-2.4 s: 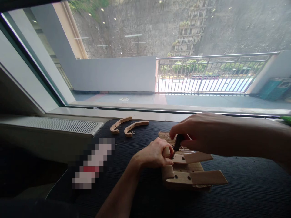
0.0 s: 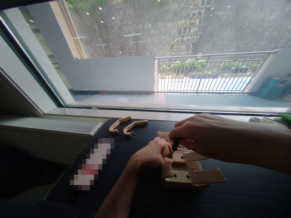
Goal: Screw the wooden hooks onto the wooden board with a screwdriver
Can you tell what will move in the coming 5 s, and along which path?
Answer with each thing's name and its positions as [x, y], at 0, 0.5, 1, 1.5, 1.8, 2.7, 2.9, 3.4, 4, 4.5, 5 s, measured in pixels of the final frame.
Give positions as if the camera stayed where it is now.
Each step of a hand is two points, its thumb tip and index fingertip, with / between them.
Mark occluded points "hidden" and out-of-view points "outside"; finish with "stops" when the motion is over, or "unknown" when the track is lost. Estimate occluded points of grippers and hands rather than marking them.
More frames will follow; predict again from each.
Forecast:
right hand: [199, 143]/[192, 155] [183, 140]/[187, 149] [191, 139]/[191, 150] [189, 140]/[187, 148] [190, 143]/[188, 152] [186, 139]/[188, 148] [185, 141]/[184, 147] [184, 142]/[184, 149] [185, 140]/[186, 149] [189, 138]/[186, 150] [180, 139]/[186, 148]

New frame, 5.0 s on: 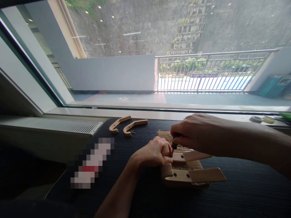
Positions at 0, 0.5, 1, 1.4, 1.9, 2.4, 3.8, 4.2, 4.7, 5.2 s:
right hand: [180, 138]/[186, 147] [185, 138]/[186, 147] [183, 140]/[185, 144] [184, 137]/[187, 145] [186, 140]/[186, 147] [181, 136]/[186, 144] [179, 139]/[185, 145] [183, 139]/[184, 144] [181, 137]/[187, 144] [181, 135]/[185, 142]

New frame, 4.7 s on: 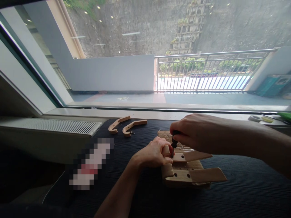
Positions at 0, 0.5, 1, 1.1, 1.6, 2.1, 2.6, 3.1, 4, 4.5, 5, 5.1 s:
right hand: [180, 137]/[185, 144] [179, 135]/[184, 142] [177, 136]/[181, 142] [176, 136]/[183, 142] [174, 140]/[178, 145] [175, 138]/[183, 142] [176, 139]/[182, 145] [175, 141]/[180, 146] [179, 140]/[181, 148] [172, 140]/[181, 144] [176, 136]/[182, 143] [175, 136]/[182, 143]

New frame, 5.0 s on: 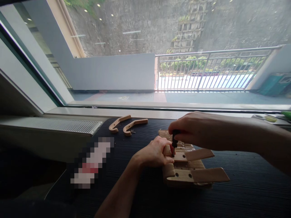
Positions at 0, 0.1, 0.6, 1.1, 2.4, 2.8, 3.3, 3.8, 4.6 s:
black-handled screwdriver: [175, 140] [175, 139] [175, 141] [175, 140] [176, 141] [177, 143] [181, 153] [186, 160] [181, 165]
left hand: [174, 163]/[174, 156] [174, 163]/[174, 156] [174, 163]/[173, 156] [174, 163]/[173, 157] [174, 164]/[172, 157] [174, 163]/[172, 153] [172, 174]/[173, 162] [175, 179]/[175, 168] [173, 182]/[176, 169]
right hand: [178, 136]/[184, 143] [177, 136]/[184, 142] [179, 138]/[182, 145] [174, 135]/[181, 141] [177, 135]/[184, 143] [174, 129]/[180, 137] [182, 141]/[175, 137] [184, 150]/[187, 153] [177, 153]/[183, 156]

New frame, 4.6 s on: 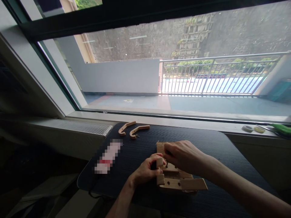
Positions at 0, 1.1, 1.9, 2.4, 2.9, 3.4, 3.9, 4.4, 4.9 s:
black-handled screwdriver: [167, 161] [170, 159] [171, 158] [171, 158] [171, 158] [171, 160] [171, 148] [171, 153] [169, 157]
left hand: [163, 173]/[166, 165] [163, 171]/[165, 158] [167, 181]/[165, 155] [159, 163]/[162, 160] [165, 171]/[166, 166] [166, 172]/[166, 166] [166, 172]/[166, 165] [166, 173]/[166, 166] [167, 175]/[165, 169]
right hand: [165, 154]/[169, 156] [175, 154]/[174, 159] [174, 156]/[175, 160] [177, 155]/[175, 157] [173, 153]/[175, 155] [176, 159]/[179, 164] [172, 150]/[173, 153] [169, 148]/[171, 154] [169, 149]/[171, 154]

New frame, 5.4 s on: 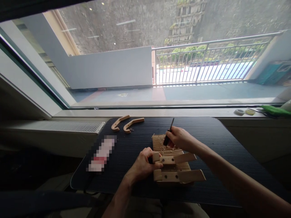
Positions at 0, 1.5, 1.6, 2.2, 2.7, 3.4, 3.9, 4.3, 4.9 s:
black-handled screwdriver: [168, 136] [170, 156] [169, 156] [164, 156] [164, 156] [164, 154] [166, 154] stops
right hand: [164, 140]/[166, 147] [174, 155]/[177, 159] [174, 156]/[176, 160] [168, 151]/[167, 154] [172, 152]/[168, 158] [172, 152]/[164, 159] [174, 154]/[168, 156] [174, 151]/[167, 156] [175, 153]/[166, 153]

